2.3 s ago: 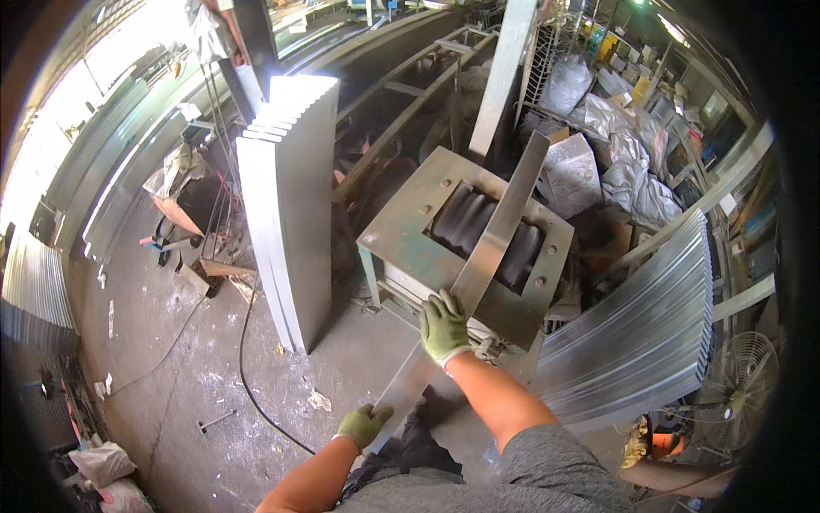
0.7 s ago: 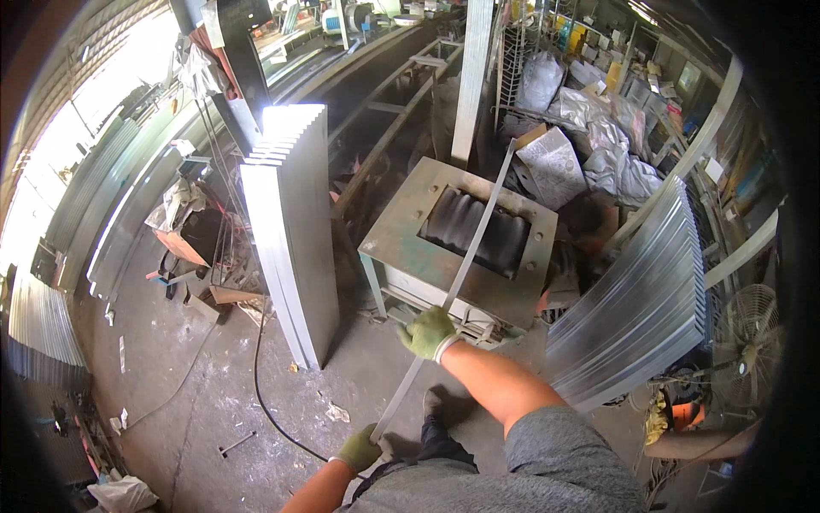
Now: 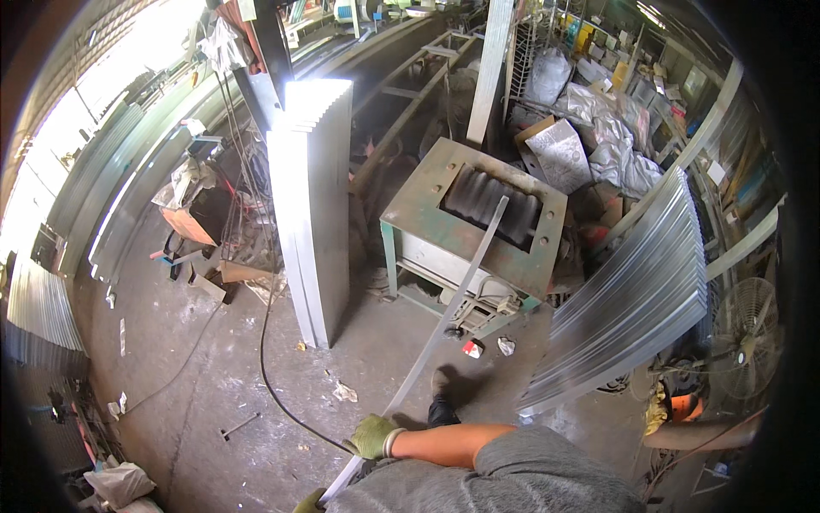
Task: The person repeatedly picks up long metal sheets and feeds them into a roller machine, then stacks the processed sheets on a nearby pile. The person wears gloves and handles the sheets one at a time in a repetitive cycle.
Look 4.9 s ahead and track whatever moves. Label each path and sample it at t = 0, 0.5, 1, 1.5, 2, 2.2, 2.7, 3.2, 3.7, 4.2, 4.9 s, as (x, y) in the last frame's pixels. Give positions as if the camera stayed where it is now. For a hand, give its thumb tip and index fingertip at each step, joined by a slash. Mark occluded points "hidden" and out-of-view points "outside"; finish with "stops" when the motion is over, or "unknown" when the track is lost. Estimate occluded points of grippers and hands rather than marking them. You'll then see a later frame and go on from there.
long flat silver metal bar: (427, 353) (449, 292) (486, 196) (505, 171) (468, 264) (447, 306) (434, 334) (473, 254) (484, 247) (464, 292) (434, 355)
left hand: (332, 496)/(329, 482) (366, 434)/(362, 428) (442, 293)/(429, 294) (467, 248)/(457, 250) (399, 399)/(392, 391) (359, 457)/(355, 450) (333, 480)/(329, 473) (399, 384)/(389, 390) (424, 357)/(410, 367) (381, 425)/(377, 432) (326, 490)/(328, 494)
right hand: (343, 445)/(365, 444) (391, 344)/(394, 334) (498, 369)/(503, 360) (520, 374)/(519, 374) (484, 311)/(488, 297) (437, 332)/(441, 314) (409, 370)/(415, 366) (456, 248)/(461, 244) (473, 234)/(474, 232) (438, 305)/(440, 297) (382, 404)/(383, 389)

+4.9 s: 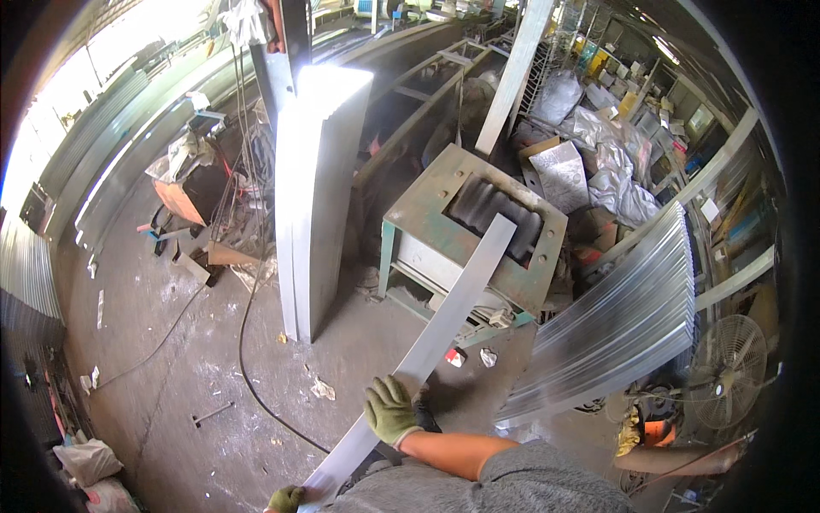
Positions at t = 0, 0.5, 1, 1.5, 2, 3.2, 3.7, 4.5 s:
long flat silver metal bar: (420, 360) (466, 275) (503, 209) (503, 199) (510, 203) (434, 338) (436, 309) (478, 159)
left hand: (300, 489)/(301, 492) (384, 394)/(367, 396) (466, 281)/(445, 281) (447, 297)/(431, 302) (483, 272)/(468, 272) (346, 461)/(333, 462) (304, 458)/(292, 456) (281, 377)/(266, 351)
right hand: (367, 406)/(369, 390) (436, 298)/(441, 279) (472, 254)/(478, 239) (472, 253)/(474, 246) (469, 216)/(471, 216) (352, 411)/(348, 400) (446, 313)/(440, 309) (454, 245)/(450, 240)

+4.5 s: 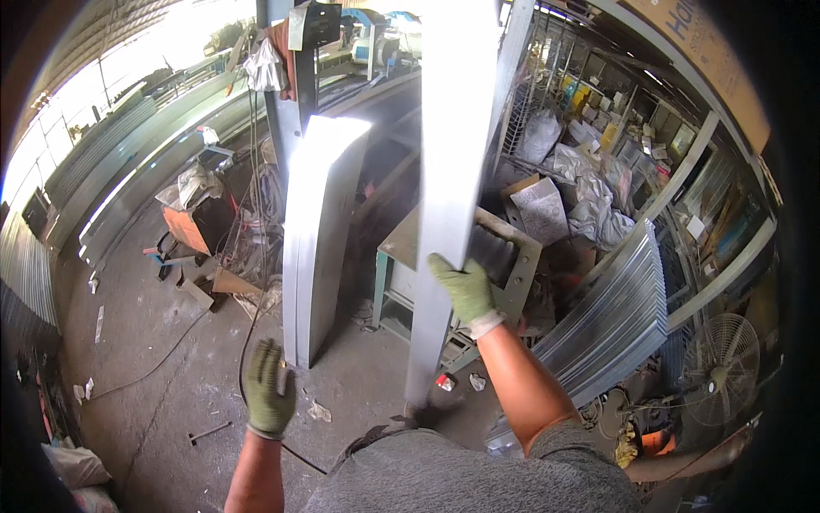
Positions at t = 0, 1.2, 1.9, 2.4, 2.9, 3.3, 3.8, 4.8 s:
long flat silver metal bar: (450, 192) (449, 307) (445, 329) (426, 362) (443, 322) (457, 294) (457, 296) (422, 364)
left hand: (287, 374)/(277, 347) (364, 431)/(355, 428) (363, 455)/(357, 450) (330, 495)/(325, 485) (353, 452)/(347, 443) (389, 408)/(376, 406) (407, 373)/(396, 390) (327, 476)/(326, 482)
right hand: (432, 259)/(430, 257) (446, 323)/(437, 314) (439, 337)/(429, 334) (409, 387)/(403, 384) (435, 335)/(427, 329) (447, 297)/(439, 285) (448, 271)/(454, 275) (384, 378)/(393, 378)

